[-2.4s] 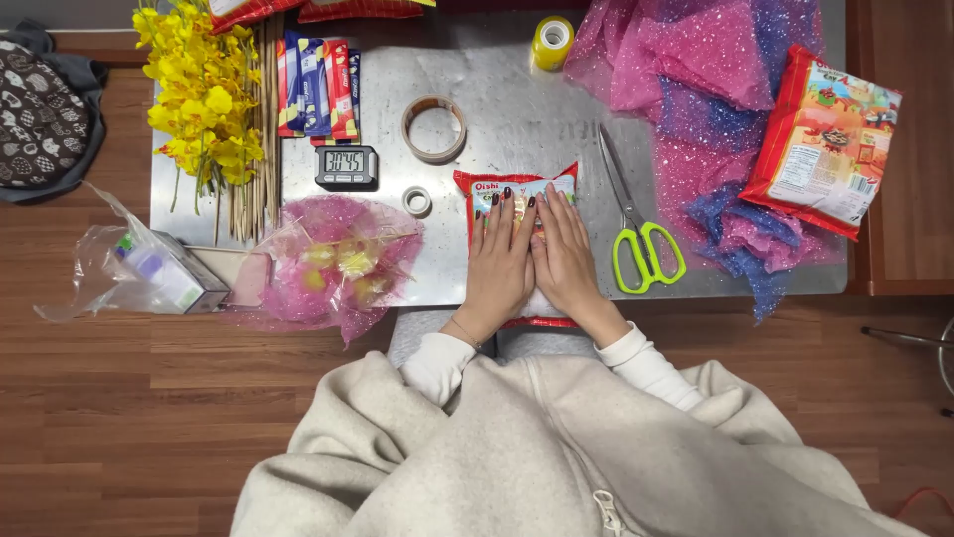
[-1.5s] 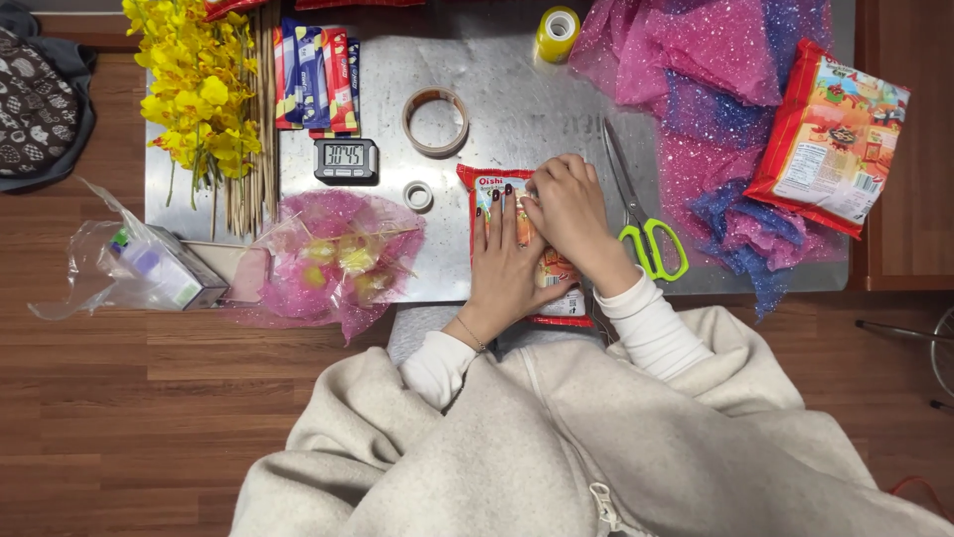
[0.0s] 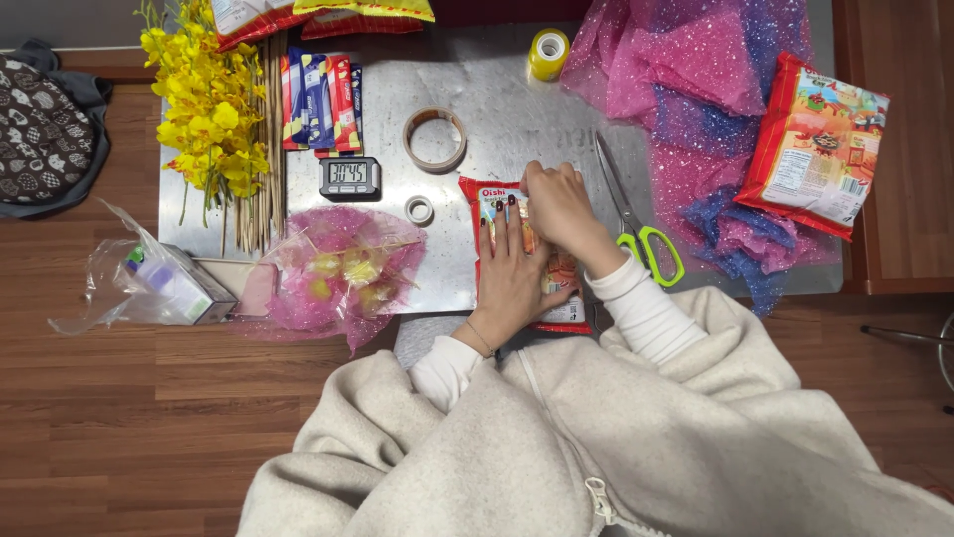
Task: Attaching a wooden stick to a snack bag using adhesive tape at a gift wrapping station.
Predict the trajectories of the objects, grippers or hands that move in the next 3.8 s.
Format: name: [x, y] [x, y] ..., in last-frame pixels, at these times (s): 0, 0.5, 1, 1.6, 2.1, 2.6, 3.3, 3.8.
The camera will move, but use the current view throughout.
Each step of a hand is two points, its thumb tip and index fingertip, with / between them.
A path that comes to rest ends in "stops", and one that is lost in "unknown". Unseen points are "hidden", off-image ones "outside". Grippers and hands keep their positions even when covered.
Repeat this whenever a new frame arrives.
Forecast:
right hand: [534, 202]/[531, 193] [532, 209]/[530, 199] [539, 214]/[534, 198] [539, 201]/[535, 188] [538, 214]/[529, 203] [533, 203]/[537, 204] [528, 217]/[532, 183] [537, 219]/[532, 214]

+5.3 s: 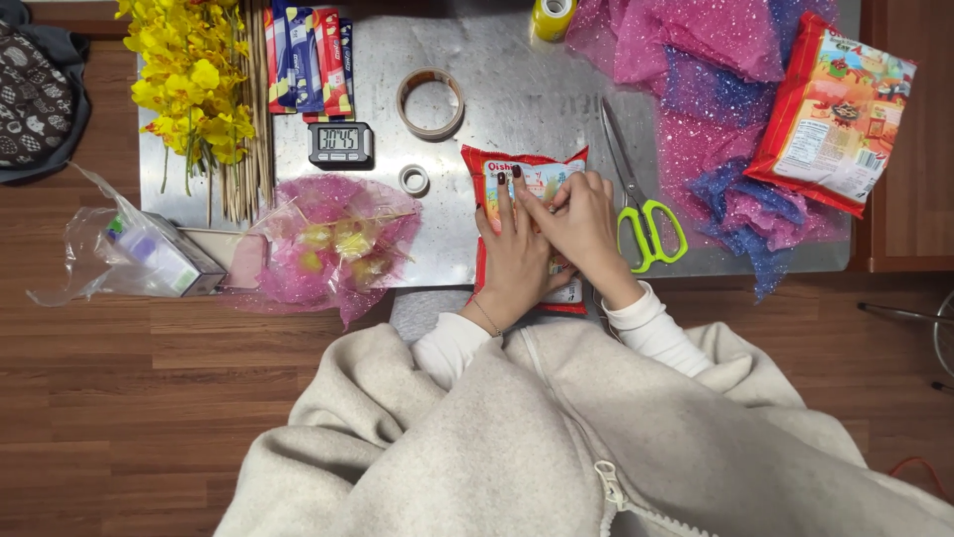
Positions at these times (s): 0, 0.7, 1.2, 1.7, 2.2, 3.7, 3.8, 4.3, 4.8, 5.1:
piece of clear yellowish tape: hidden [550, 201] [558, 189] [574, 184] [563, 234] [478, 225] [491, 208] [486, 197] [488, 189] [487, 188]
left hand: [571, 271]/[556, 201] [572, 271]/[556, 209] [571, 272]/[559, 202] [568, 276]/[559, 201] [534, 220]/[561, 227] [502, 284]/[482, 233] [524, 282]/[498, 228] [545, 271]/[500, 212] stops
right hand: [519, 200]/[561, 206] [557, 193]/[554, 206] [566, 181]/[567, 194] [603, 182]/[599, 209] [565, 235]/[568, 253] [533, 252]/[532, 228] [523, 247]/[519, 222] [526, 233]/[529, 223] [524, 231]/[519, 216] [523, 232]/[516, 223]

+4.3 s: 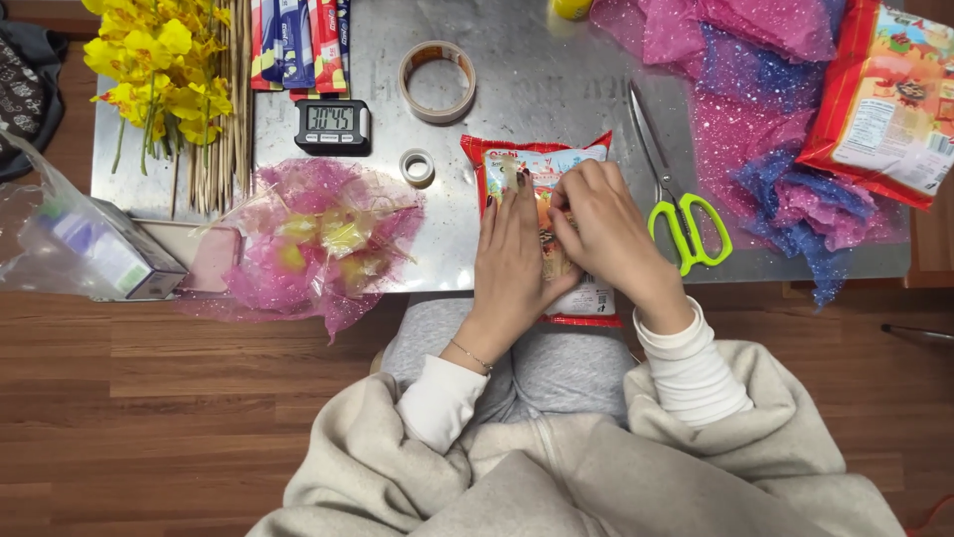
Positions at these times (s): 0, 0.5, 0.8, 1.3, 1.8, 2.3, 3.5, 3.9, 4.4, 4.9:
piece of clear yellowish tape: [511, 170] [513, 161] [512, 160] [520, 171] [518, 179] [511, 188] [502, 192] [499, 190] [492, 185] [483, 182]
left hand: [581, 264]/[530, 185] [582, 266]/[532, 182] [581, 265]/[529, 181] [583, 269]/[542, 190] [583, 267]/[537, 190] [581, 258]/[534, 193] [580, 262]/[523, 189] [584, 263]/[521, 189] [582, 262]/[513, 188] [584, 264]/[500, 185]
right hand: [558, 217]/[561, 205] [555, 215]/[549, 196] [555, 216]/[546, 204] [570, 216]/[558, 202] [559, 224]/[562, 201] [564, 220]/[558, 211] [553, 217]/[568, 213] [558, 223]/[576, 210] [548, 223]/[543, 214] [567, 229]/[560, 225]

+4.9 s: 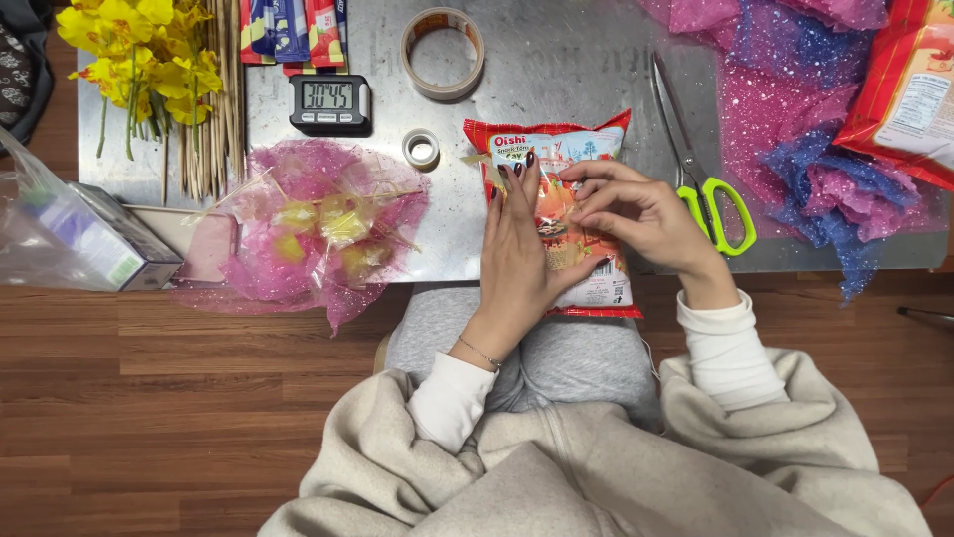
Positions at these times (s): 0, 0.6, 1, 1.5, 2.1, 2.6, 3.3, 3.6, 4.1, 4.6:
piece of clear yellowish tape: [490, 169] [495, 165] [509, 170] [500, 169] [494, 169] [499, 168] [582, 272] [595, 286] [594, 268] [521, 183]
piece of clear yellowish tape: hidden hidden hidden [585, 216] [596, 217] [616, 210] [597, 261] [606, 281] hidden hidden
left hand: [597, 257]/[509, 172] [598, 256]/[517, 170] [594, 257]/[540, 182] [597, 260]/[525, 176] [599, 263]/[517, 174] [597, 267]/[517, 173] [525, 252]/[581, 273] [522, 265]/[576, 271] [555, 303]/[581, 272] [584, 279]/[543, 202]
right hand: [581, 221]/[573, 217] [604, 203]/[596, 204] [569, 215]/[607, 200] [588, 220]/[602, 228] [609, 214]/[627, 224] [631, 211]/[638, 219] [601, 264]/[605, 262] [615, 281]/[602, 282] [616, 268]/[621, 253] [574, 258]/[579, 236]

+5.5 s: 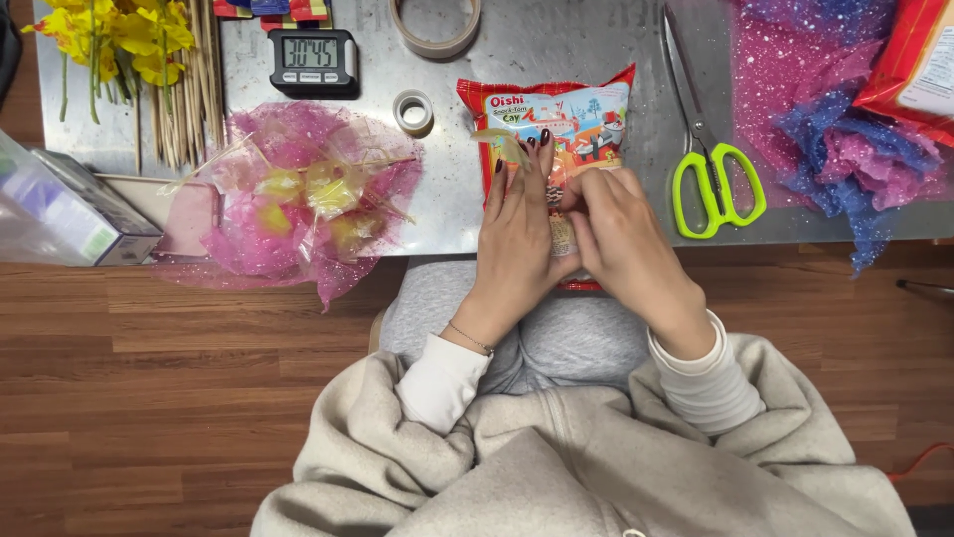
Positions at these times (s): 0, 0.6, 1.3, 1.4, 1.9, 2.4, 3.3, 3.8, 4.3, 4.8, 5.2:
piece of clear yellowish tape: [504, 145] [504, 147] [503, 148] [501, 148] [502, 147] [505, 158] [491, 157] [483, 150] [488, 148] stops
piece of clear yellowish tape: hidden hidden hidden hidden [566, 238] [570, 239] [575, 242] [586, 240] [599, 239] [617, 251] [671, 241]
left hand: [586, 238]/[533, 150] [580, 236]/[534, 154] [576, 230]/[533, 155] [581, 236]/[531, 153] [596, 244]/[531, 148] [595, 231]/[539, 160] [588, 252]/[517, 154] [591, 236]/[503, 148] [588, 242]/[509, 144] [603, 254]/[523, 144] [602, 254]/[516, 142]
right hand: [576, 218]/[568, 202] [573, 218]/[564, 208] [571, 218]/[564, 203] [573, 219]/[575, 209] [584, 236]/[595, 229] [577, 183]/[594, 230] [581, 232]/[584, 260] [584, 238]/[590, 266] [599, 235]/[615, 268] [624, 238]/[643, 268] [681, 231]/[700, 269]

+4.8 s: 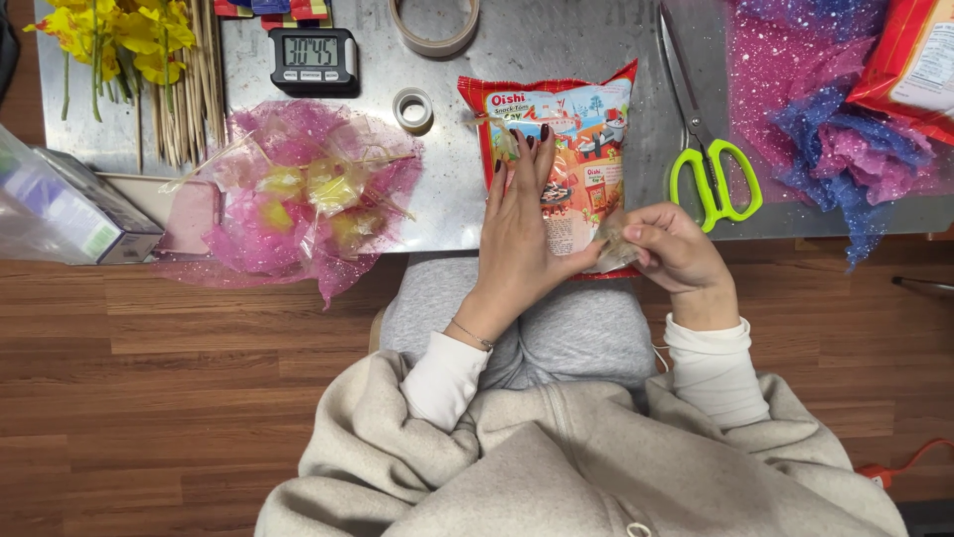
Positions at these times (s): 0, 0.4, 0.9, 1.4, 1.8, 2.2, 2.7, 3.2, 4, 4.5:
piece of clear yellowish tape: [499, 140] [494, 141] [573, 230] [598, 295] [613, 264] [606, 244] [573, 236] [533, 125] [518, 114] [514, 113]
piece of clear yellowish tape: [614, 243] [667, 231] [631, 220] [626, 245] [626, 255] hidden hidden hidden hidden hidden
left hand: [600, 245]/[521, 136] [599, 245]/[514, 134] [528, 205]/[557, 227] [554, 241]/[581, 281] [555, 240]/[597, 248] [588, 276]/[586, 247] [555, 258]/[550, 232] [595, 258]/[552, 169] [591, 244]/[540, 145] [590, 248]/[536, 144]
right hand: [621, 230]/[640, 259] [677, 221]/[696, 258] [630, 239]/[633, 248] [645, 258]/[636, 278] [632, 273]/[606, 279] [603, 251]/[610, 235] [618, 256]/[612, 226] [588, 247]/[589, 236] [576, 230]/[582, 226] [572, 234]/[575, 225]

